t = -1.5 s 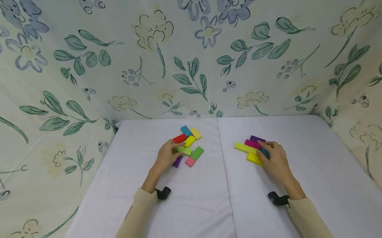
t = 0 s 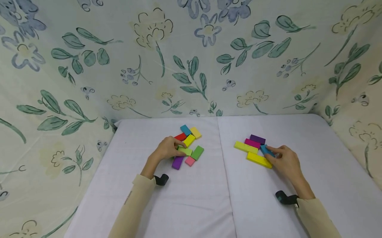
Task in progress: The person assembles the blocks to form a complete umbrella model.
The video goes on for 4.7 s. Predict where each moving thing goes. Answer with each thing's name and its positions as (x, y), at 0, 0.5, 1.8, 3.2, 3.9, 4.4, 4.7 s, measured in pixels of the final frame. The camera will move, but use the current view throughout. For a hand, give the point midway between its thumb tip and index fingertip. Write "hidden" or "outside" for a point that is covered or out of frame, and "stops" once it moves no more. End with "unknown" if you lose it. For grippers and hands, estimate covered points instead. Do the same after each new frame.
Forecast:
blue block: (267, 151) (264, 146) (228, 147) (220, 151) (219, 151) (216, 147) (216, 147)
light green block: (185, 151) (185, 151) (201, 156) (207, 168) stops
left hand: (189, 152) (190, 152) (204, 157) (209, 169) stops
right hand: (271, 152) (268, 148) (232, 149) (225, 152) (222, 152) (218, 149) (218, 150)

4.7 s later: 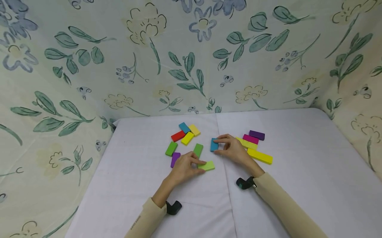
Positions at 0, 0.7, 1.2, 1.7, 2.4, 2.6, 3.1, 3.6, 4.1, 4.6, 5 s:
light green block: (207, 166) (207, 166) (207, 165) (208, 163) (209, 161) (210, 161) (213, 160) stops
left hand: (208, 168) (208, 168) (209, 168) (211, 165) (212, 162) (214, 161) (216, 161) (216, 160) stops

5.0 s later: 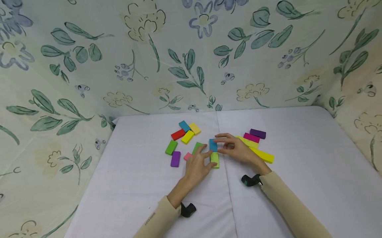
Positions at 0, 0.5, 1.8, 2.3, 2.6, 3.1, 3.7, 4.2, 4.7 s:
blue block: (213, 145) (213, 145) (213, 145) (213, 145) (213, 145) (213, 147) (214, 152) (215, 154) (215, 156)
light green block: (214, 160) (215, 160) (214, 160) (214, 160) (214, 160) (215, 162) (216, 167) (216, 171) (217, 172)
magenta block: (251, 138) (251, 138) (250, 135) (249, 139) (248, 140) (249, 139) (241, 134) (213, 135) (213, 142)
dark purple block: (258, 134) (258, 134) (256, 127) stops
left hand: (218, 157) (219, 158) (219, 159) (218, 160) (218, 160) (219, 162) (220, 168) (221, 170) (221, 173)
right hand: (219, 147) (238, 146) (256, 135) (254, 139) (252, 140) (254, 140) (245, 134) (216, 136) (216, 142)

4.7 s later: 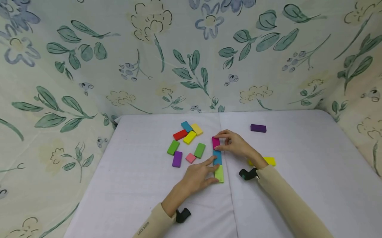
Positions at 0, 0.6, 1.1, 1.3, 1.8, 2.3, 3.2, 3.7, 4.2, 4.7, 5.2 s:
blue block: (217, 157) (217, 158) (217, 160) (217, 160) (217, 160) (217, 160) (218, 160) (218, 160) (218, 164) (218, 169) (218, 170)
light green block: (219, 174) (219, 174) (219, 176) (219, 177) (219, 176) (219, 177) (219, 177) (219, 177) (219, 181) (219, 187) (219, 187)
magenta block: (216, 143) (216, 144) (216, 146) (216, 146) (216, 146) (216, 146) (216, 146) (217, 146) (217, 149) (216, 153) (216, 154)
long pale yellow block: (247, 147) (247, 147) (247, 147) (247, 147) (245, 146) (245, 146) (244, 146) (245, 147) (241, 144) (229, 138) (224, 144)
right hand: (218, 143) (219, 144) (219, 146) (220, 145) (246, 144) (248, 148) (247, 147) (247, 147) (246, 144) (235, 139) (230, 144)

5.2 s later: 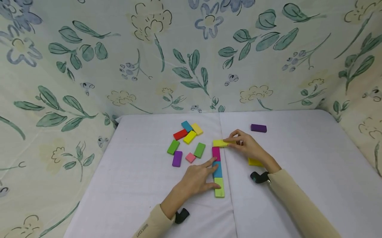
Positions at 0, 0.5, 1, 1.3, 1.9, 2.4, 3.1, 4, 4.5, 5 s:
right hand: (230, 144) (231, 144) (231, 145) (230, 145) (219, 146) (219, 147) (219, 147) (248, 143) (265, 155) (270, 164)

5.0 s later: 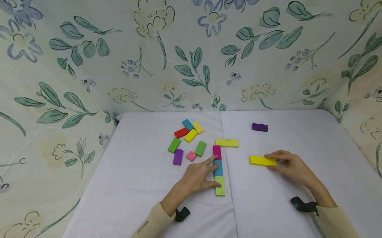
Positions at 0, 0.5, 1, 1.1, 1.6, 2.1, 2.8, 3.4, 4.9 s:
long bright yellow block: (263, 161) (256, 152) (220, 138) (214, 138) (203, 138) (203, 140) stops
right hand: (271, 163) (263, 154) (228, 139) (221, 139) (210, 139) (210, 142) stops

